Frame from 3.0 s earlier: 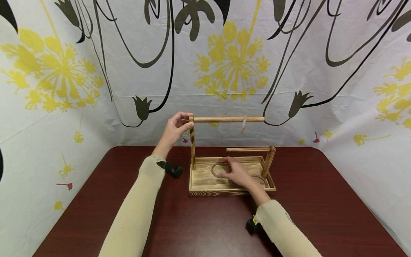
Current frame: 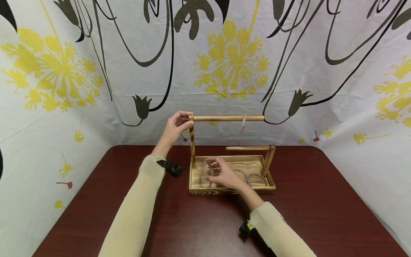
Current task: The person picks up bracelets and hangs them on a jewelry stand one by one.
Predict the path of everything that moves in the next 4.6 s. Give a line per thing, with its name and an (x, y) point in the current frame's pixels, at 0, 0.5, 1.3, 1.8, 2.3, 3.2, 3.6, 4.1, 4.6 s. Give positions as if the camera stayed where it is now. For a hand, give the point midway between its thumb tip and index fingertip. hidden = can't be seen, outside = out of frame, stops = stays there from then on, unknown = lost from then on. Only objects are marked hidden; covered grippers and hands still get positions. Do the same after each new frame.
translucent pale pink bangle: (205, 171) (208, 171) (214, 166) (219, 164) (224, 159) (236, 149) (243, 143) (250, 138) (258, 130)
right hand: (208, 170) (211, 170) (217, 166) (221, 163) (226, 159) (239, 150) (246, 144) (254, 137) (262, 129)

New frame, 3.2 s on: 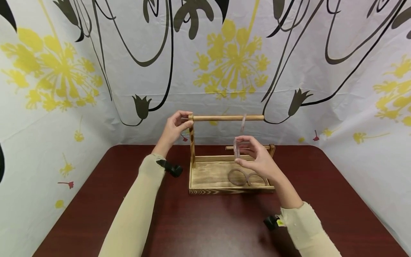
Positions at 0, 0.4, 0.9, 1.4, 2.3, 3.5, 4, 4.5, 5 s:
translucent pale pink bangle: (236, 149) (243, 143) (249, 138) (258, 130) (260, 123) (253, 122) (252, 124) stops
right hand: (239, 149) (246, 144) (253, 137) (262, 128) (264, 119) (260, 118) stops

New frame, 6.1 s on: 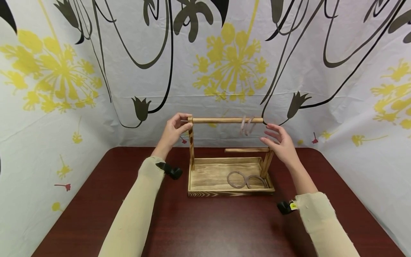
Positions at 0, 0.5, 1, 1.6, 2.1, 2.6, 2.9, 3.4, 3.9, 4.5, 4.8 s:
left hand: (196, 120) (196, 120) (195, 120) (196, 121) (195, 122) (196, 121) (195, 121) (194, 122) (190, 127) (198, 144) (205, 154)
right hand: (269, 131) (270, 139) (271, 147) (273, 151) stops

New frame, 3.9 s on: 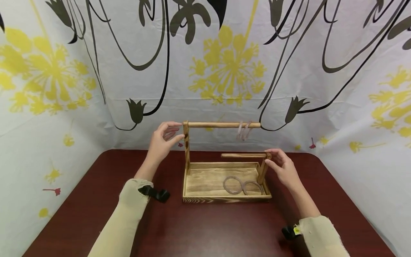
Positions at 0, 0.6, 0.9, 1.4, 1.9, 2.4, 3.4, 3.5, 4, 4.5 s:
translucent pale pink bangle: (232, 185) (232, 185) (232, 185) (232, 185) (232, 185) (232, 185) (231, 184) (228, 184) (221, 169) (216, 165)
left hand: (186, 130) (194, 148) (201, 159) (210, 168) (225, 176) (232, 181) (235, 185) (232, 183) (222, 171) (216, 166)

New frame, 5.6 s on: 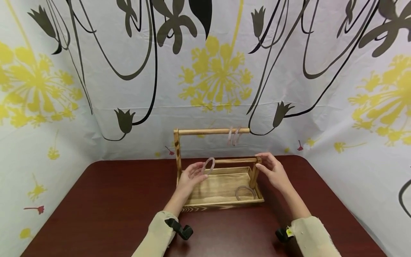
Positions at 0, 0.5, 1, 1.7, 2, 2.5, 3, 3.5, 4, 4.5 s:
translucent pale pink bangle: (209, 166) (217, 166) (221, 166) (225, 167) (226, 167) stops
left hand: (209, 169) (217, 169) (221, 170) (226, 169) (227, 170) (226, 170) (229, 171) (230, 172) (226, 172) (222, 175)

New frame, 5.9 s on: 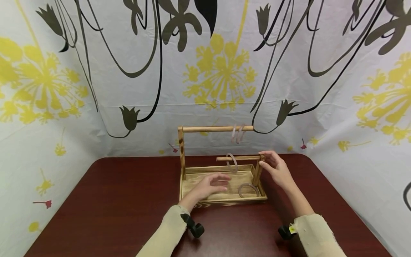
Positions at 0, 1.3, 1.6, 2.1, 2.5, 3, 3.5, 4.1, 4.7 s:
translucent pale pink bangle: (248, 191) (248, 191) (248, 191) (248, 191) (247, 191) (247, 190) (238, 190) (225, 190) (212, 180)
left hand: (232, 183) (246, 188) (247, 189) (249, 189) (250, 190) (249, 189) (241, 187) (228, 189) (216, 179)

